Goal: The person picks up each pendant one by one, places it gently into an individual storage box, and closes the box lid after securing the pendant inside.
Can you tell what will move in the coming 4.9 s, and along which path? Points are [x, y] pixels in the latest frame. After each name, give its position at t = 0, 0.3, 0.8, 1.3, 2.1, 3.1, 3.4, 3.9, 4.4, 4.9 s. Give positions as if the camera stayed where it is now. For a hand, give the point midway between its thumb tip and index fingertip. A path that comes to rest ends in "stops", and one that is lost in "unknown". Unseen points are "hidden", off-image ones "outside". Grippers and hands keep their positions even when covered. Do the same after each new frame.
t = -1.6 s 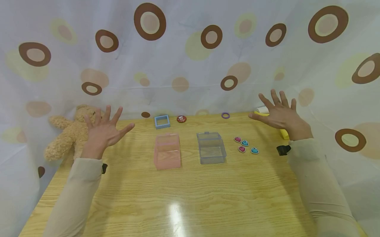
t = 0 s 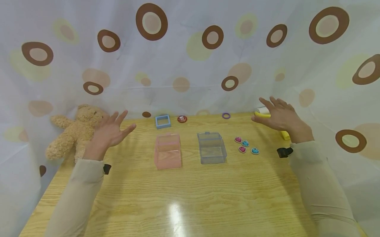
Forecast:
left hand: [138, 118] [138, 119] [143, 122] [149, 125] [167, 133] [195, 145] [201, 147] [206, 149] stops
right hand: [258, 108] [256, 112] [254, 116] [251, 122] [250, 130] [249, 137] [248, 138] [247, 140] stops

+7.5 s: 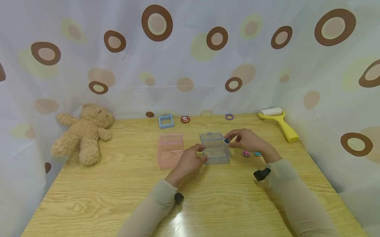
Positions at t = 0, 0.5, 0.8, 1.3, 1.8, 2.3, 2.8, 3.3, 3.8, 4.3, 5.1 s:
blue gem pendant: [227, 141] [221, 145] [218, 149] [217, 152] [217, 153] stops
right hand: [229, 142] [223, 145] [221, 147] [220, 151] [220, 152] [220, 151] [224, 146] [231, 142] [242, 142] [251, 143] [257, 151]

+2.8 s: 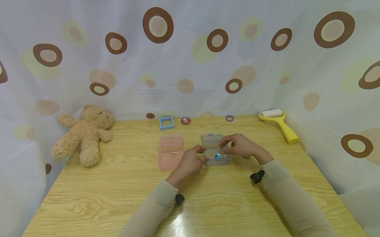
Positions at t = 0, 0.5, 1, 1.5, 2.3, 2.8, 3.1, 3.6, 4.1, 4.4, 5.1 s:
blue gem pendant: [258, 155] [258, 155] [258, 155] [258, 155] [258, 153] [258, 153] [256, 150] [247, 146] [237, 144] [231, 143] [220, 148]
right hand: [224, 147] [231, 143] [243, 143] [251, 145] [258, 153] [258, 152] [256, 150] [249, 146] [239, 145] [233, 144] [222, 148]

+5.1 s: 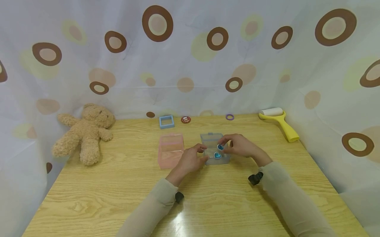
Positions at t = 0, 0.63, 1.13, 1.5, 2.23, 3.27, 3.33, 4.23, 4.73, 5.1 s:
blue gem pendant: [220, 147] [217, 150] [212, 151] stops
left hand: [212, 151] [212, 151] [211, 151] [211, 151] [205, 148] [176, 144] [174, 144] [166, 149] stops
right hand: [223, 147] [219, 150] [220, 150] [220, 149] [226, 142] [237, 135] [238, 135] [242, 137] [242, 138] [242, 141]

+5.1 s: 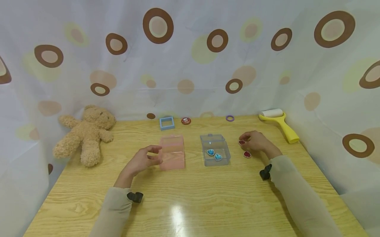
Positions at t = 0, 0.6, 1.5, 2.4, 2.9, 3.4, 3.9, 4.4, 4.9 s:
pink gem pendant: [242, 142] [242, 143] [239, 140] [225, 138] [214, 141] [203, 144] [191, 147] [181, 151] [176, 155]
right hand: [242, 142] [243, 142] [241, 140] [228, 139] [217, 142] [206, 145] [195, 147] [185, 151] [180, 155]

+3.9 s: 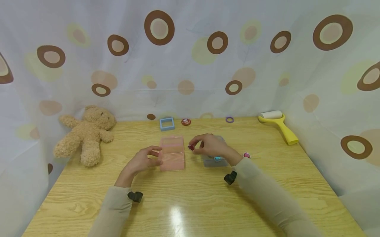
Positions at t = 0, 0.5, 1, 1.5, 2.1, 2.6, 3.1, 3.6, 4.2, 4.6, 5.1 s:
pink gem pendant: [191, 147] [181, 151] [176, 156] [175, 157] [175, 157] [177, 158] stops
right hand: [195, 147] [185, 151] [180, 156] [179, 157] [179, 157] [180, 155] [183, 150] [190, 146] [200, 142] [211, 140] [226, 139]

